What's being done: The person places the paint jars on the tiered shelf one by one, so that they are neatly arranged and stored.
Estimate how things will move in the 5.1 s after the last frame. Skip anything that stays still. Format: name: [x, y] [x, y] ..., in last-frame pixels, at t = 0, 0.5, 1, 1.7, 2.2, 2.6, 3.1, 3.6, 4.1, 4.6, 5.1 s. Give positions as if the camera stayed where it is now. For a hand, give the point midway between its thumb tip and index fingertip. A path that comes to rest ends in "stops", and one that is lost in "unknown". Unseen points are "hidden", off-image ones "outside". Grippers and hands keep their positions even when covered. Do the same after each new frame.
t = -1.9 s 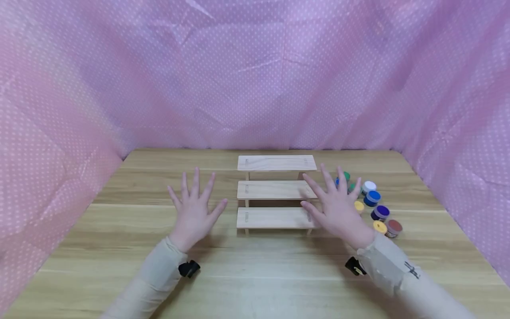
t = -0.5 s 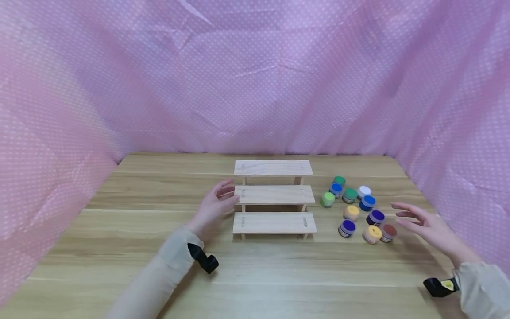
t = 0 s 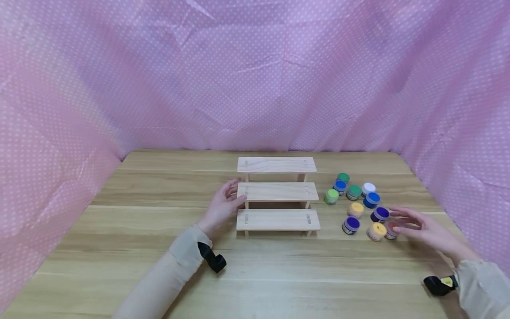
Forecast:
reddish-brown paint jar: [392, 230] [393, 229] [393, 229] [399, 218] [394, 197] [380, 186] [355, 176] [322, 162] [295, 152] [274, 148] [259, 153]
right hand: [393, 220] [390, 222] [392, 227] [400, 218] [395, 197] [381, 184] [355, 173] [321, 158] [293, 149] [270, 148] [254, 154]

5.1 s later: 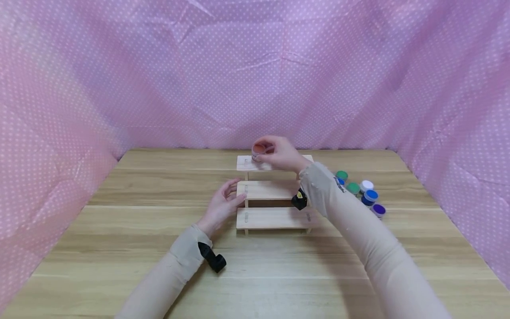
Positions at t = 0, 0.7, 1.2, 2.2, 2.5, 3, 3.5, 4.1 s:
right hand: [253, 152] [249, 155] [248, 156] [258, 147] [269, 145] [290, 142] [314, 146] [347, 168]

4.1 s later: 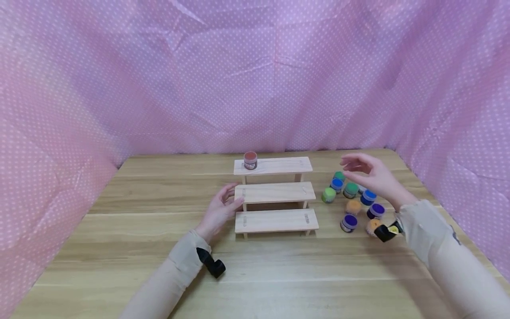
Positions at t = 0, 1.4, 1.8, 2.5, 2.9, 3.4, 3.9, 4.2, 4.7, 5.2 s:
right hand: [343, 167] [382, 199] [383, 202] [382, 205] [379, 209] [375, 212] [374, 211] [377, 211] [382, 215] [382, 214]

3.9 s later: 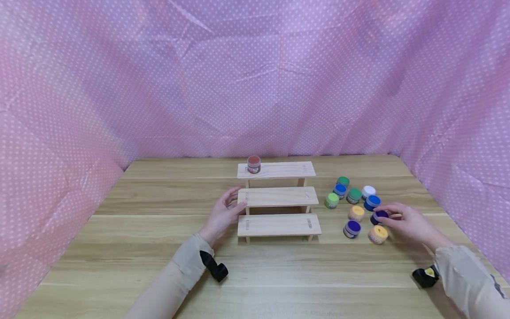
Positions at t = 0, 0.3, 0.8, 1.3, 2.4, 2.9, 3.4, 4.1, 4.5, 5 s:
dark purple paint jar: [379, 217] [382, 218] [385, 219] [385, 218] [388, 210] [388, 202] [380, 199] [365, 193] [356, 188] [338, 186]
right hand: [378, 217] [380, 217] [386, 221] [385, 219] [389, 209] [390, 200] [382, 198] [366, 192] [356, 186] [337, 184]

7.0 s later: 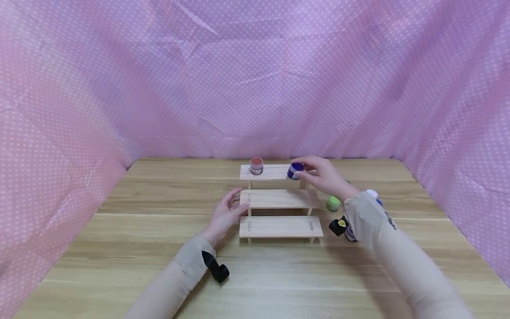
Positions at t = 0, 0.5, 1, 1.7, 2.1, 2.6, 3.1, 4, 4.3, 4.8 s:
dark purple paint jar: [296, 170] [286, 167] [279, 162] [276, 163] [274, 164] stops
right hand: [293, 169] [283, 164] [274, 161] [270, 161] [267, 162] [267, 162] [267, 163] [266, 163] [266, 163] [271, 159]

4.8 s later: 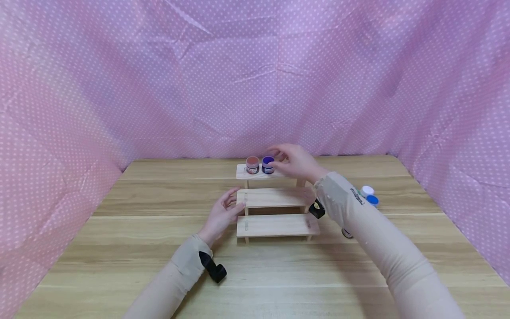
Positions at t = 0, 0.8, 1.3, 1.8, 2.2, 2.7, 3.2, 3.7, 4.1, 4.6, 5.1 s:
right hand: [266, 158] [284, 162] [298, 170] [310, 173] [330, 175] [355, 182] [368, 198] [376, 217] [378, 226] [380, 231] [380, 235]

